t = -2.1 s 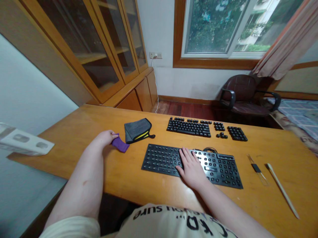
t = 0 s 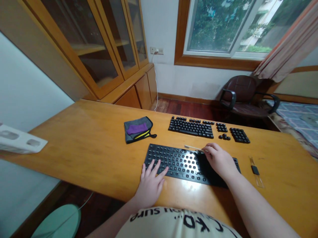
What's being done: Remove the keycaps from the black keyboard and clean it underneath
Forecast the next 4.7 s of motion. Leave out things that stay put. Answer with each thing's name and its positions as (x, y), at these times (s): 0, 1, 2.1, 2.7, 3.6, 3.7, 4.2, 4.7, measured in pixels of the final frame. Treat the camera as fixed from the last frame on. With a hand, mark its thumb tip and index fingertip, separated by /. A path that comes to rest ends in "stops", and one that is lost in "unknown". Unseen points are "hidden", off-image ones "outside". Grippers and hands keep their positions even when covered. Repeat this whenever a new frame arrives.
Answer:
white cleaning brush: (197, 149) (186, 147) (156, 137) (161, 139) (153, 140) (148, 155) (194, 146) (286, 179)
right hand: (205, 152)/(202, 151) (193, 148)/(190, 149) (168, 140)/(166, 141) (170, 142)/(168, 143) (164, 141)/(162, 141) (161, 152)/(158, 152) (204, 151)/(200, 149) (286, 193)/(285, 183)

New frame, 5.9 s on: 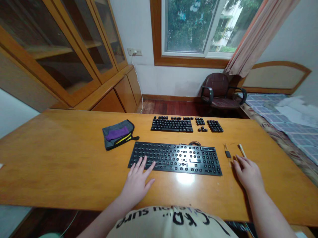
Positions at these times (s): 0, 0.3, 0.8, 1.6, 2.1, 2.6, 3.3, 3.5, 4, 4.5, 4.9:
purple cleaning cloth: (117, 133) (117, 133) (122, 132) (168, 170) (174, 162) (172, 163) (168, 165) (169, 166) (169, 168) (172, 173) (177, 170)
white cleaning brush: (243, 153) (243, 153) (242, 152) (248, 162) stops
left hand: (151, 177)/(154, 163) (151, 173)/(154, 160) (120, 134)/(118, 129) (166, 162)/(165, 159) (164, 155)/(163, 156) (164, 158)/(165, 159) (165, 159)/(167, 157) (164, 158)/(168, 156) (168, 162)/(169, 162) (166, 155)/(167, 156) (155, 112)/(153, 112)
right hand: (234, 161)/(235, 157) (235, 162)/(235, 159) (236, 162)/(236, 159) (181, 178)/(180, 148) (176, 157)/(174, 155) (177, 160)/(174, 154) (171, 166)/(170, 160) (172, 161)/(172, 158) (172, 164)/(173, 162) (175, 163)/(178, 166) (175, 162)/(177, 166)

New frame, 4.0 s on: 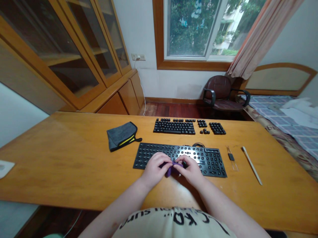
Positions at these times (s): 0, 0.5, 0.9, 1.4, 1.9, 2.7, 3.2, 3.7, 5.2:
purple cleaning cloth: (171, 169) (174, 175) (179, 171) (180, 168) (180, 163) (178, 165) (177, 165) (178, 167) (179, 164)
black keycap: (157, 120) (157, 120) (157, 120) (158, 118) (165, 126) (176, 154) (176, 156) (176, 157) (177, 154)
left hand: (171, 164)/(172, 164) (168, 156)/(169, 157) (157, 115)/(156, 114) (159, 115)/(158, 114) (166, 128)/(165, 125) (175, 157)/(175, 153) (176, 157)/(177, 155) (176, 158)/(177, 156) (175, 154)/(176, 151)
right hand: (174, 165)/(175, 164) (177, 165)/(180, 168) (177, 164)/(180, 168) (179, 161)/(182, 166) (184, 153)/(183, 156) (179, 159)/(178, 154) (178, 160)/(177, 158) (179, 160)/(178, 158) (181, 154)/(180, 153)

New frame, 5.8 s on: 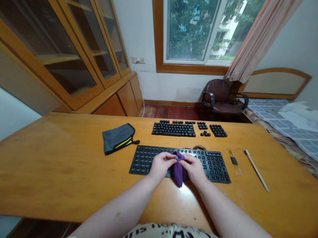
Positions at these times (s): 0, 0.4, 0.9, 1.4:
right hand: (179, 161)/(177, 159) (180, 161)/(179, 161) (180, 161)/(179, 162) (185, 154)/(181, 152)

